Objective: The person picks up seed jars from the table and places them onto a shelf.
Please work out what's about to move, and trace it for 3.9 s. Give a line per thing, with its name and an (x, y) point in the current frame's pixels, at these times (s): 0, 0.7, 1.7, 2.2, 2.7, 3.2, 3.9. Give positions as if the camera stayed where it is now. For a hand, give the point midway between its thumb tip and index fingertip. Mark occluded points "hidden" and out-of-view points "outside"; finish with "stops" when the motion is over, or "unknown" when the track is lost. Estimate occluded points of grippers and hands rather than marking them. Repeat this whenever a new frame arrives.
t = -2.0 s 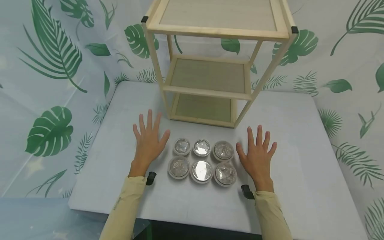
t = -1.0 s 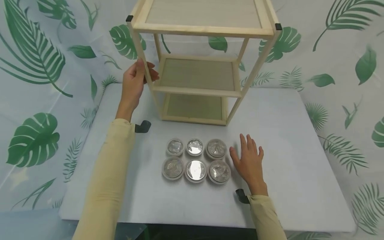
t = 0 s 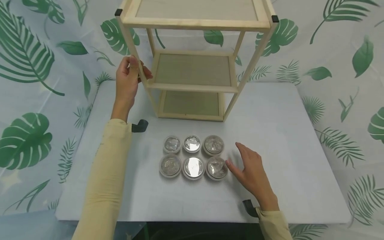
clear jar with silver lid and orange contents: (217, 169) (217, 169) (217, 169) (219, 168) (222, 161) (221, 142) (217, 104)
right hand: (238, 153) (224, 170) (223, 169) (225, 169) (230, 162) (229, 143) (225, 109)

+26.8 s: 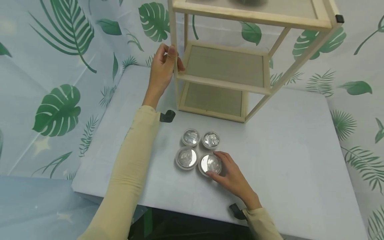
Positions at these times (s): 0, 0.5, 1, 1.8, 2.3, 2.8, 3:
clear jar with silver lid: (210, 165) (210, 165) (210, 165) (211, 165) (216, 162) (226, 153) (228, 150)
right hand: (217, 163) (215, 164) (215, 164) (217, 164) (223, 160) (232, 151) (234, 149)

